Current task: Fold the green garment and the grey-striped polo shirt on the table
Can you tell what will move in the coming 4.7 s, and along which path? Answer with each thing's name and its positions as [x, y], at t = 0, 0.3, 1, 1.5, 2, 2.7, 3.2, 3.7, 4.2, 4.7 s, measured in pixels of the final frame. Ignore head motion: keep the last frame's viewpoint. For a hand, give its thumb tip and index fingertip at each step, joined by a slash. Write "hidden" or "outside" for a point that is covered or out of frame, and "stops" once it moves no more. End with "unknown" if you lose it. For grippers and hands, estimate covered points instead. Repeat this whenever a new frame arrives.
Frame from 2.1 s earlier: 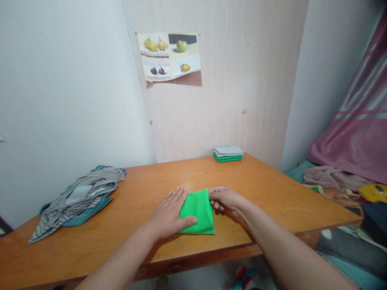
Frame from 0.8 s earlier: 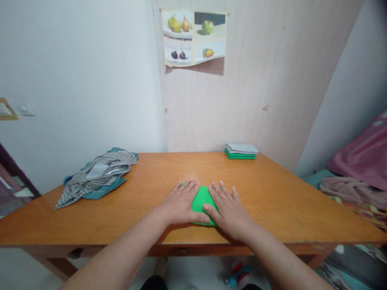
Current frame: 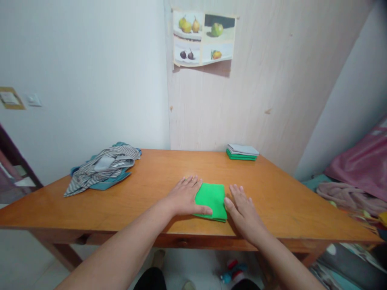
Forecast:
right hand: [225, 202]/[228, 188] [218, 214]/[218, 196] [231, 205]/[228, 194] [219, 189]/[218, 179] [198, 194]/[204, 185] [197, 191]/[201, 185] [198, 195]/[201, 186] [199, 196]/[202, 186] [198, 194]/[201, 185] [200, 205]/[203, 191]

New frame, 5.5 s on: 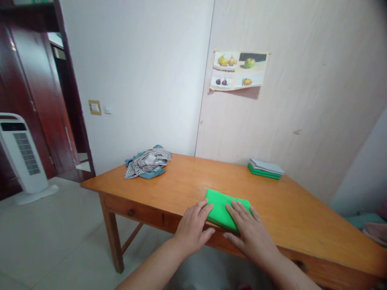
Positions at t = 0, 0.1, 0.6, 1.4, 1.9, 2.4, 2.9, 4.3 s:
folded green garment: [226, 211] [227, 212] [226, 217] [227, 232] [218, 231] [221, 240] [221, 241] [222, 250]
left hand: [211, 231]/[214, 208] [210, 230]/[215, 209] [208, 229]/[216, 209] [217, 217]/[212, 206] [209, 216]/[205, 204] [206, 236]/[206, 217] [206, 225]/[199, 217] [222, 250]/[221, 222]
right hand: [229, 234]/[226, 208] [231, 233]/[228, 208] [245, 234]/[235, 215] [245, 236]/[240, 209] [239, 240]/[242, 236] [243, 234]/[246, 239] [245, 233]/[245, 238] [225, 250]/[220, 241]

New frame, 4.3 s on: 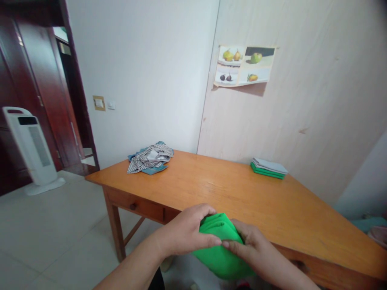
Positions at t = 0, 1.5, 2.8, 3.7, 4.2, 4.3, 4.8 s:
folded green garment: [221, 246] [227, 242] [232, 255] [230, 247] [229, 250] [229, 251] [219, 236]
left hand: [221, 245]/[221, 218] [203, 249]/[210, 236] [214, 268]/[206, 250] [212, 257]/[207, 234] [231, 253]/[229, 234] [229, 248]/[226, 234] [207, 213]/[205, 205]
right hand: [225, 245]/[220, 237] [242, 248]/[233, 227] [252, 251]/[239, 231] [244, 249]/[233, 230] [232, 250]/[224, 238] [231, 250]/[224, 235] [246, 249]/[239, 240]

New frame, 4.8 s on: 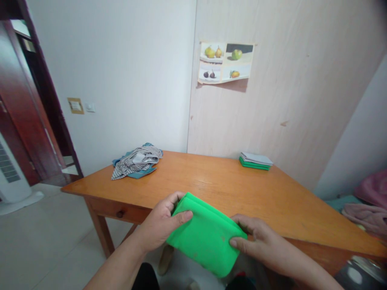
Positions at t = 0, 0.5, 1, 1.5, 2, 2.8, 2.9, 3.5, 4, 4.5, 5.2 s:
folded green garment: [207, 234] [213, 196] [208, 187] [208, 197] stops
left hand: [192, 213]/[191, 205] [195, 187]/[196, 180] [188, 191]/[193, 184] [185, 201]/[190, 195] [207, 190]/[202, 181] [214, 196]/[210, 183] [214, 198]/[209, 184] [214, 202]/[209, 184] [213, 206]/[209, 184] [212, 212]/[209, 184] [203, 207]/[207, 193]
right hand: [233, 243]/[227, 236] [238, 196]/[234, 194] [228, 196]/[221, 188] [233, 213]/[226, 203] [237, 204]/[236, 199] [238, 202]/[235, 198] [238, 202]/[235, 198] [236, 203]/[232, 200] [230, 206]/[223, 205] [236, 209]/[231, 209] [238, 207]/[232, 206]

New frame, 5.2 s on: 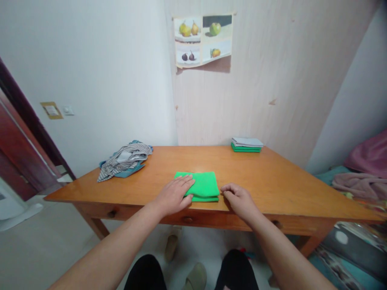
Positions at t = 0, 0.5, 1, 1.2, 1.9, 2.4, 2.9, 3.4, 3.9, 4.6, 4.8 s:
left hand: [192, 197]/[195, 183] [188, 196]/[195, 185] [187, 196]/[195, 185] [187, 200]/[194, 185] [178, 201]/[184, 183] [178, 200]/[186, 189] [181, 179]/[185, 171] [192, 184]/[193, 174] stops
right hand: [226, 192]/[221, 193] [225, 196]/[220, 200] [220, 200]/[221, 205] [221, 199]/[222, 202] [204, 201]/[201, 185] [213, 199]/[205, 193] [203, 174]/[205, 170] [193, 184]/[199, 175] [195, 186]/[200, 178] [195, 184]/[201, 177] [203, 185]/[210, 177]

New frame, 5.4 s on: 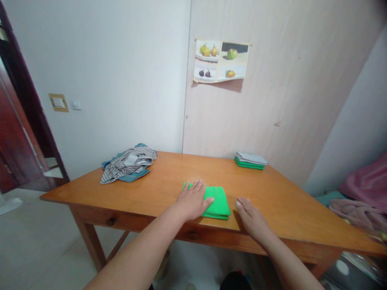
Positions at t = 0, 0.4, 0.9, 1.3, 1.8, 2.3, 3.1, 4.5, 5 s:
left hand: [213, 199]/[206, 186] [214, 202]/[206, 188] [182, 184]/[183, 180] [179, 187]/[181, 183] [180, 190]/[184, 185] [181, 195]/[184, 186] [184, 191]/[185, 186] [187, 198]/[186, 186] [187, 194]/[185, 186]
right hand: [238, 205]/[236, 200] [234, 204]/[234, 199] [217, 191]/[219, 184] [195, 196]/[203, 186] [198, 200]/[205, 189] [190, 197]/[195, 186] [190, 195]/[195, 185] [205, 193]/[211, 188] [199, 194]/[207, 186]

